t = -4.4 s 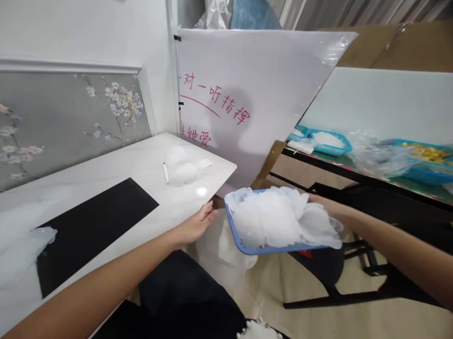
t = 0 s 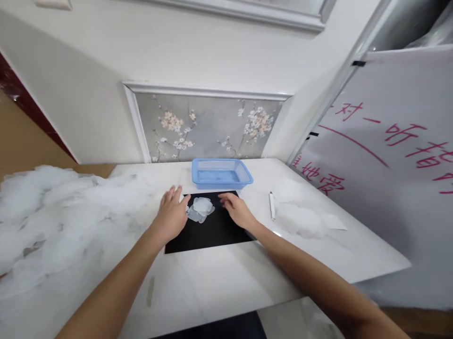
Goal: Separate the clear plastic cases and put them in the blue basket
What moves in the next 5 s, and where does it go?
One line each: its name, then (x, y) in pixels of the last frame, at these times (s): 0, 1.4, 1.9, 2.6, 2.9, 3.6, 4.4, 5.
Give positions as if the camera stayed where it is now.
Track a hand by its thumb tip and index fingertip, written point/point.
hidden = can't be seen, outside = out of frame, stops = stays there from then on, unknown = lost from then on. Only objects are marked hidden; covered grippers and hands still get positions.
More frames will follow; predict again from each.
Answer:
bunch of clear plastic cases: hidden (223, 207) (224, 205) (224, 203) (225, 202) (225, 200) (231, 206) (235, 211)
clear plastic case: hidden (201, 205) (202, 205) (202, 207) (202, 207) (203, 206) (210, 209) (224, 202)
left hand: (182, 214)/(190, 199) (202, 202)/(199, 195) (196, 195)/(199, 193) (191, 195)/(198, 193) (195, 200)/(198, 192) (195, 214)/(200, 194) (201, 212)/(207, 195) (206, 227)/(209, 204)
right hand: (224, 204)/(215, 196) (234, 189)/(224, 197) (236, 189)/(224, 196) (232, 216)/(224, 192) (228, 212)/(224, 193) (233, 193)/(225, 194) (227, 208)/(216, 199) (232, 193)/(224, 195)

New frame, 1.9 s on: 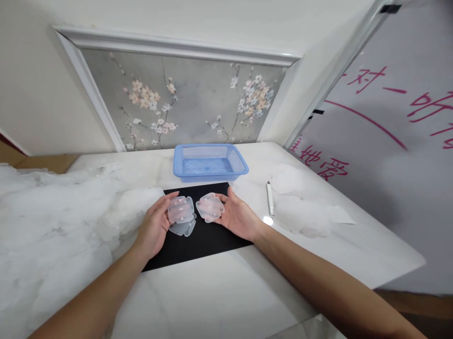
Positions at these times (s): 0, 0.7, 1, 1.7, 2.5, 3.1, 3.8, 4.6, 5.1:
bunch of clear plastic cases: (210, 207) (210, 206) (211, 204) (211, 201) (218, 209) (224, 216) (221, 214) (201, 237) (220, 218)
clear plastic case: (181, 209) (181, 211) (181, 211) (182, 211) (191, 215) (209, 205) hidden hidden hidden
clear plastic case: (183, 226) (183, 226) (183, 226) (183, 226) (183, 226) (183, 226) (182, 227) (187, 230) (206, 208)
left hand: (172, 197)/(177, 193) (165, 197)/(177, 192) (170, 203)/(176, 192) (171, 222)/(180, 194) (177, 221)/(187, 196) (185, 240)/(190, 207) (183, 237)/(190, 204) (183, 216)/(185, 201) (157, 208)/(158, 210)
right hand: (225, 186)/(211, 195) (219, 223)/(209, 191) (215, 218)/(210, 191) (220, 192)/(211, 193) (213, 212)/(198, 201) (220, 192)/(209, 194) (215, 205)/(219, 203) (192, 245)/(186, 231) (212, 204)/(220, 207)

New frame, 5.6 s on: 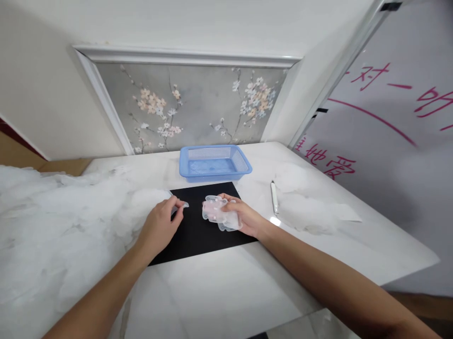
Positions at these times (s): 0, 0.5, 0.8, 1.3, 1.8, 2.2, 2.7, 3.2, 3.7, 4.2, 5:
bunch of clear plastic cases: (222, 213) (227, 215) (228, 210) (233, 226) (236, 221) (237, 220) (235, 219) (229, 217) (218, 223) (231, 223) (234, 213)
clear plastic case: (179, 207) (187, 212) (192, 214) (204, 218) (207, 211) (209, 211) (210, 210) hidden hidden hidden hidden
clear plastic case: hidden hidden hidden hidden (169, 203) (168, 205) (183, 210) (185, 213) (193, 219) (206, 211) (220, 201)
clear plastic case: hidden hidden hidden hidden hidden hidden hidden hidden hidden (182, 212) (197, 222)
left hand: (181, 207)/(181, 210) (184, 199)/(181, 207) (184, 199)/(187, 204) (181, 206)/(182, 201) (169, 207)/(173, 210) (168, 202)/(169, 208) (186, 204)/(184, 211) (175, 198)/(181, 200) (177, 196)/(190, 198) (184, 221)/(182, 220) (197, 239)/(196, 207)
right hand: (222, 211)/(220, 201) (225, 208)/(215, 196) (213, 213)/(212, 203) (211, 209)/(214, 212) (217, 205)/(213, 202) (218, 204)/(215, 201) (218, 203)/(216, 200) (215, 206)/(226, 204) (205, 223)/(201, 220) (215, 207)/(215, 208) (224, 191)/(226, 197)

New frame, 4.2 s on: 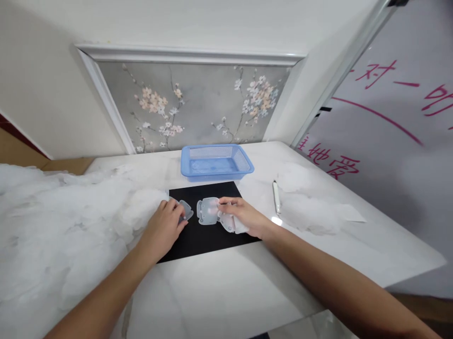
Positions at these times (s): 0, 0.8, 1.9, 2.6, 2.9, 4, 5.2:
bunch of clear plastic cases: (233, 222) (236, 212) (230, 227) (237, 227) (239, 227) (239, 217) (226, 230)
clear plastic case: (208, 211) (222, 200) hidden hidden hidden hidden hidden
clear plastic case: (184, 211) (199, 221) (200, 218) (210, 217) (210, 217) hidden hidden
left hand: (186, 221)/(184, 220) (199, 239)/(198, 207) (191, 203)/(187, 213) (173, 207)/(182, 203) (163, 210)/(178, 202) (191, 205)/(196, 206) (182, 196)/(199, 202)
right hand: (217, 207)/(216, 207) (226, 191)/(228, 197) (219, 219)/(205, 200) (214, 207)/(216, 212) (218, 208)/(213, 207) (237, 206)/(238, 205) (210, 231)/(202, 206)

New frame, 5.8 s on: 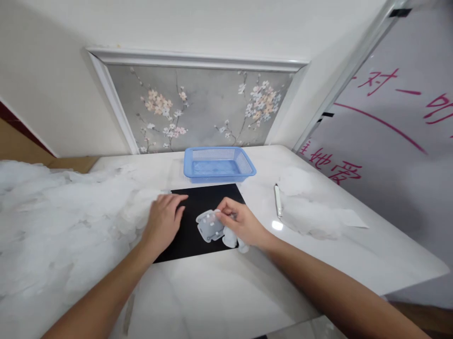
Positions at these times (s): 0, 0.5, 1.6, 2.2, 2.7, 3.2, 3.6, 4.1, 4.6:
bunch of clear plastic cases: (234, 238) (240, 228) (236, 219) (225, 230) (220, 233) (237, 225) (238, 224) (238, 225) (234, 223)
clear plastic case: (210, 225) (214, 212) hidden hidden hidden hidden hidden hidden hidden
clear plastic case: hidden (167, 198) (190, 214) (196, 217) (198, 216) (211, 211) (212, 210) (211, 210) hidden
clear plastic case: hidden hidden (175, 196) (175, 196) (175, 196) (174, 201) (181, 204) (184, 205) (188, 208)
left hand: (183, 205)/(187, 198) (167, 199)/(168, 203) (183, 201)/(187, 204) (180, 194)/(196, 196) (176, 191)/(197, 194) (178, 208)/(184, 207) (186, 212)/(187, 216) (180, 197)/(178, 203) (176, 195)/(182, 196)
right hand: (215, 212)/(218, 216) (222, 205)/(219, 203) (223, 200)/(224, 205) (216, 222)/(204, 209) (210, 225)/(203, 220) (221, 207)/(217, 202) (222, 206)/(219, 202) (223, 207)/(218, 201) (218, 207)/(220, 203)

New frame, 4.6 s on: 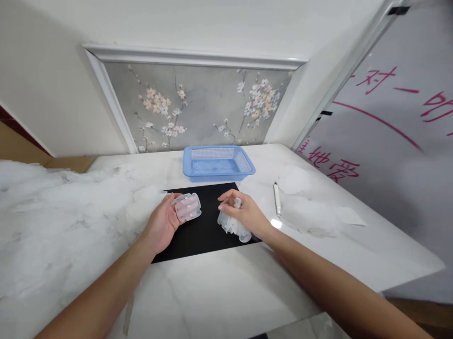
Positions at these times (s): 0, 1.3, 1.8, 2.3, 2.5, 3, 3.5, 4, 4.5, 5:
bunch of clear plastic cases: (234, 222) (240, 231) (240, 231) (235, 219) (237, 223) (224, 229) (239, 232) stops
clear plastic case: (188, 207) (211, 210) (211, 210) hidden hidden hidden hidden hidden hidden hidden
clear plastic case: hidden (173, 204) (185, 207) (186, 209) (190, 212) (201, 219) (209, 206) stops
clear plastic case: hidden hidden hidden hidden hidden hidden (173, 204) (173, 205) (174, 206) (186, 207)
left hand: (176, 194)/(182, 196) (174, 204)/(176, 209) (187, 205)/(185, 212) (179, 195)/(177, 203) (182, 199)/(181, 204) (187, 198)/(194, 204) (171, 208)/(174, 204) (168, 216)/(175, 206) (174, 213)/(176, 209) (183, 205)/(181, 209)
right hand: (218, 206)/(220, 202) (221, 211)/(213, 203) (222, 210)/(214, 202) (227, 202)/(226, 205) (223, 201)/(229, 210) (215, 214)/(206, 213) (220, 214)/(213, 203) stops

